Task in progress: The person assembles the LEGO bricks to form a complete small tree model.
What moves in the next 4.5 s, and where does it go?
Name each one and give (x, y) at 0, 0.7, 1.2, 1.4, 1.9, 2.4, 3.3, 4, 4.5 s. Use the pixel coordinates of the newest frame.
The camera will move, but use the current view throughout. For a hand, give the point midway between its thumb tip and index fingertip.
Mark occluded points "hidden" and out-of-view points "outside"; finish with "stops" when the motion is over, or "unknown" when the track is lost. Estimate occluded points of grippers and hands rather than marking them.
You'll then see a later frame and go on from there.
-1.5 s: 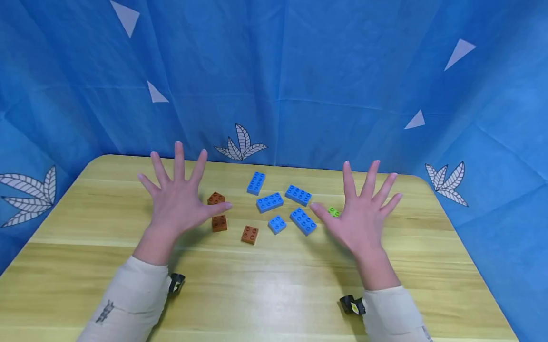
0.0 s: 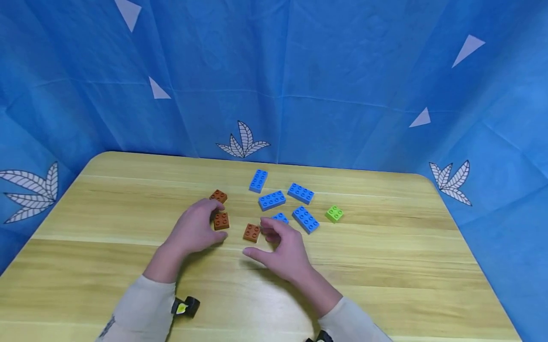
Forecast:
brown square brick: (252, 233) (253, 231) (259, 224) (260, 223) (260, 227) hidden hidden (258, 227) (256, 227)
brown square brick: (221, 221) (229, 221) (242, 216) (247, 217) (255, 218) stops
left hand: (228, 220) (239, 219) (250, 216) (252, 217) (261, 220) (263, 219) (264, 220) (258, 214) (226, 195)
right hand: (255, 232) (259, 230) (264, 223) (264, 222) (262, 223) (262, 222) (262, 222) (262, 223) (258, 220)

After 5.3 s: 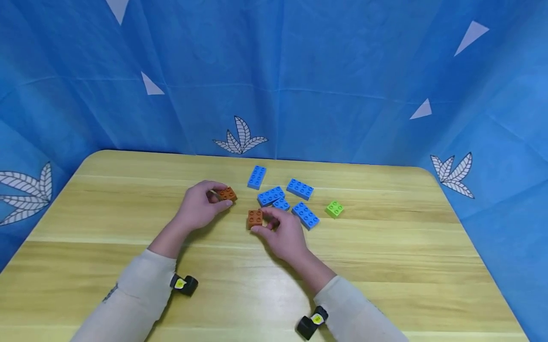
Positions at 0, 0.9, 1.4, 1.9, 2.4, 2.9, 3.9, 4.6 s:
brown square brick: (254, 224) hidden hidden hidden hidden (268, 223) stops
brown square brick: (255, 218) (258, 224) hidden hidden hidden (268, 219) stops
brown square brick: (227, 195) (253, 213) (255, 213) (256, 214) (263, 213) (269, 213) stops
long blue brick: (271, 196) (271, 196) (271, 196) (271, 196) (271, 196) (272, 195) (251, 199) (252, 205)
left hand: (231, 195) (257, 212) (260, 212) (261, 212) (268, 211) (264, 197) (251, 198) (252, 204)
right hand: (256, 219) (257, 219) (257, 219) (257, 219) (264, 217) stops

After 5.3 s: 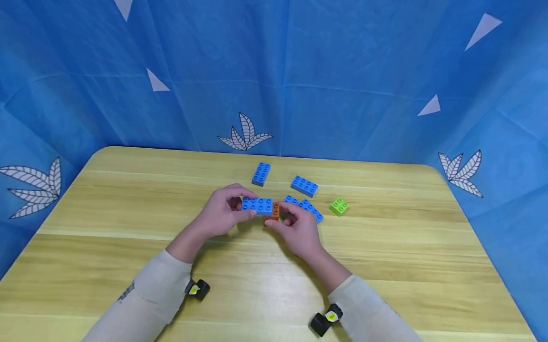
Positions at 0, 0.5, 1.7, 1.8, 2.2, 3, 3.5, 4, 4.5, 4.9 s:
long blue brick: (312, 210) (312, 210) (310, 214) (310, 214) (301, 217) (291, 210) stops
left hand: (260, 205) (268, 205) (272, 207) (272, 207) (272, 207) (271, 206) (275, 205) (279, 208) (278, 208) (273, 199)
right hand: (271, 213) (271, 213) (313, 218) (314, 219) (307, 221) (298, 212) (291, 208) (289, 208) (296, 208) (298, 209)

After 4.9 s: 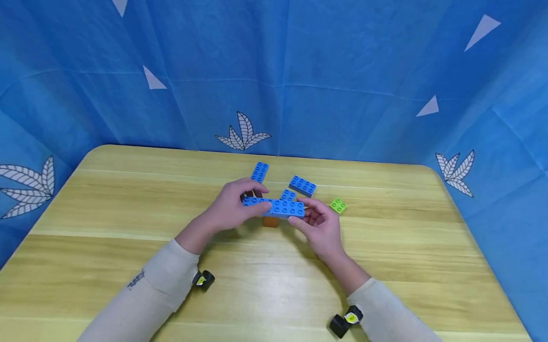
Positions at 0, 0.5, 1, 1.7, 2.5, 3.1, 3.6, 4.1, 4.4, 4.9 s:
long blue brick: (259, 172) (259, 172) (260, 172) (256, 173) (258, 179) (265, 197) (267, 200) stops
left hand: (271, 199) (256, 175) (263, 175) (256, 175) (256, 179) (264, 195) (270, 199) stops

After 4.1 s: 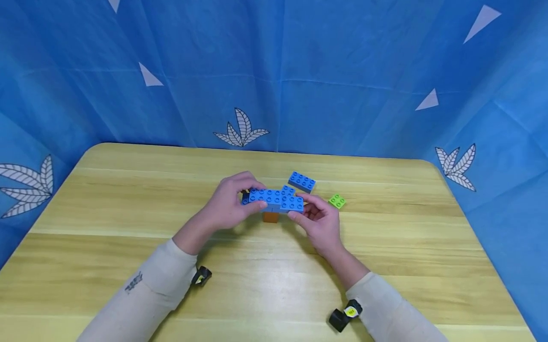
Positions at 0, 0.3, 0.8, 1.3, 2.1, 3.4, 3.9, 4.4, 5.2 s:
long blue brick: (259, 209) (259, 209) (256, 209) (257, 209) (257, 209) (258, 208) (248, 200) stops
right hand: (297, 204) (296, 203) (304, 205) (311, 188) (303, 188) (299, 194) (294, 199) (292, 201) (309, 183)

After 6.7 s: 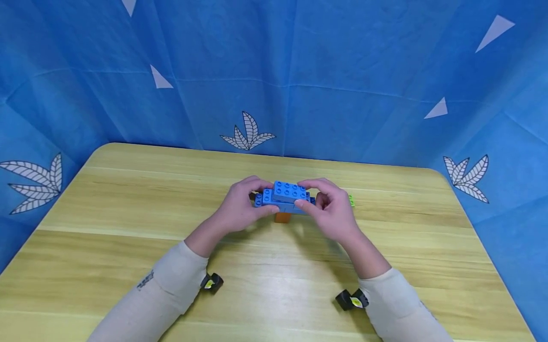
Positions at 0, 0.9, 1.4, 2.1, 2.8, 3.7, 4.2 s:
lime green square brick: (351, 200) (351, 200) (351, 200) (351, 200) (342, 195) (298, 187) (292, 187)
right hand: (300, 194) (296, 194) (298, 194) (345, 201) (341, 194) (301, 186) (293, 187)

